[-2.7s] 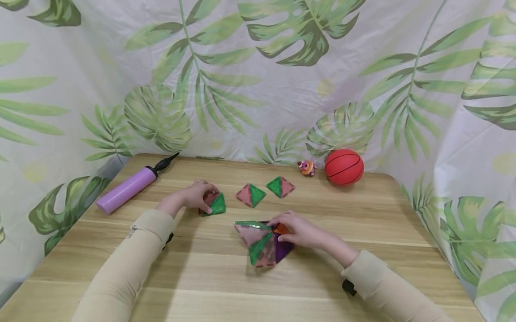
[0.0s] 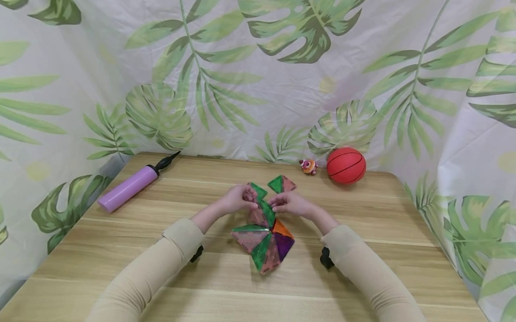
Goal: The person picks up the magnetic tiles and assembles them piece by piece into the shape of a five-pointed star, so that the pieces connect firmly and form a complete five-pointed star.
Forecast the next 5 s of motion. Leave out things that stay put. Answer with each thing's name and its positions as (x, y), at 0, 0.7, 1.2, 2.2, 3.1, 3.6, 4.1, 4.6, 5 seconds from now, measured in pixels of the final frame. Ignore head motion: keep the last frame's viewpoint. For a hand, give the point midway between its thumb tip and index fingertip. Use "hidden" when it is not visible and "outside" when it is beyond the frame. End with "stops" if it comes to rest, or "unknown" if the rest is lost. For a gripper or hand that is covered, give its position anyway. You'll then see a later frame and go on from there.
pink and green triangle tile pair: (261, 214) (257, 219) (252, 222) (254, 227) stops
pink and green triangle tile pair: (281, 184) (280, 186) (288, 191) (295, 199) (275, 203) (276, 202) (276, 208) (272, 213) (271, 215)
left hand: (248, 201) (243, 208) (235, 214) (234, 222) (258, 195) (258, 195) (258, 203) (256, 209) (254, 212)
right hand: (261, 206) (272, 191) (284, 199) (284, 199) (263, 200) (276, 193) (274, 202) (270, 207) (269, 208)

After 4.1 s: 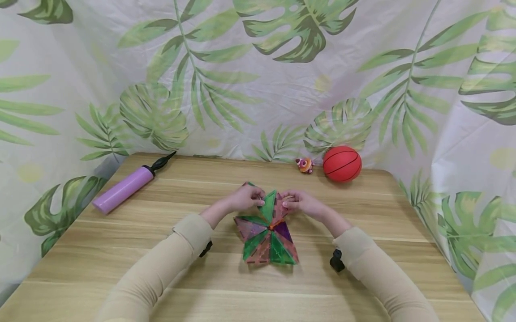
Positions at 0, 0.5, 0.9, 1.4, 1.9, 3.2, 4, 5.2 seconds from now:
multicolored magnetic tile assembly: (269, 241) (268, 241) (268, 242) (268, 242) (266, 243) (272, 237) (273, 230) (273, 230)
pink and green triangle tile pair: (251, 226) (251, 226) (251, 226) (251, 226) (247, 228) (255, 241) (262, 241) (262, 241)
pink and green triangle tile pair: (272, 207) (269, 212) (268, 214) (268, 213) (266, 212) (257, 216) (251, 221) (251, 222)
pink and green triangle tile pair: (249, 185) (249, 185) (249, 185) (250, 193) (250, 193) (229, 195) (238, 187) (267, 199)
left hand: (255, 202) (253, 209) (251, 211) (243, 193) (242, 192) (218, 184) (230, 174) (253, 186)
right hand: (271, 201) (267, 207) (266, 207) (263, 214) (255, 234) (262, 224) (261, 212) (269, 193)

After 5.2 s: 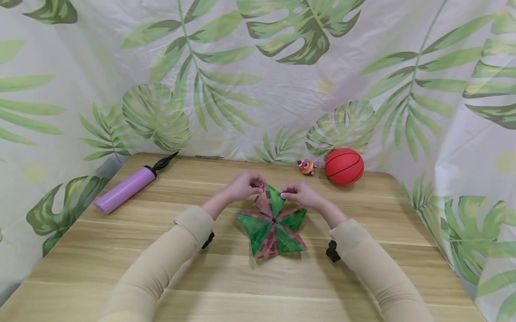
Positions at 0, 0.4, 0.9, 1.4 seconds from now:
left hand: (255, 188) (255, 191) (252, 191) (231, 212)
right hand: (271, 194) (269, 199) (270, 201) (291, 207)

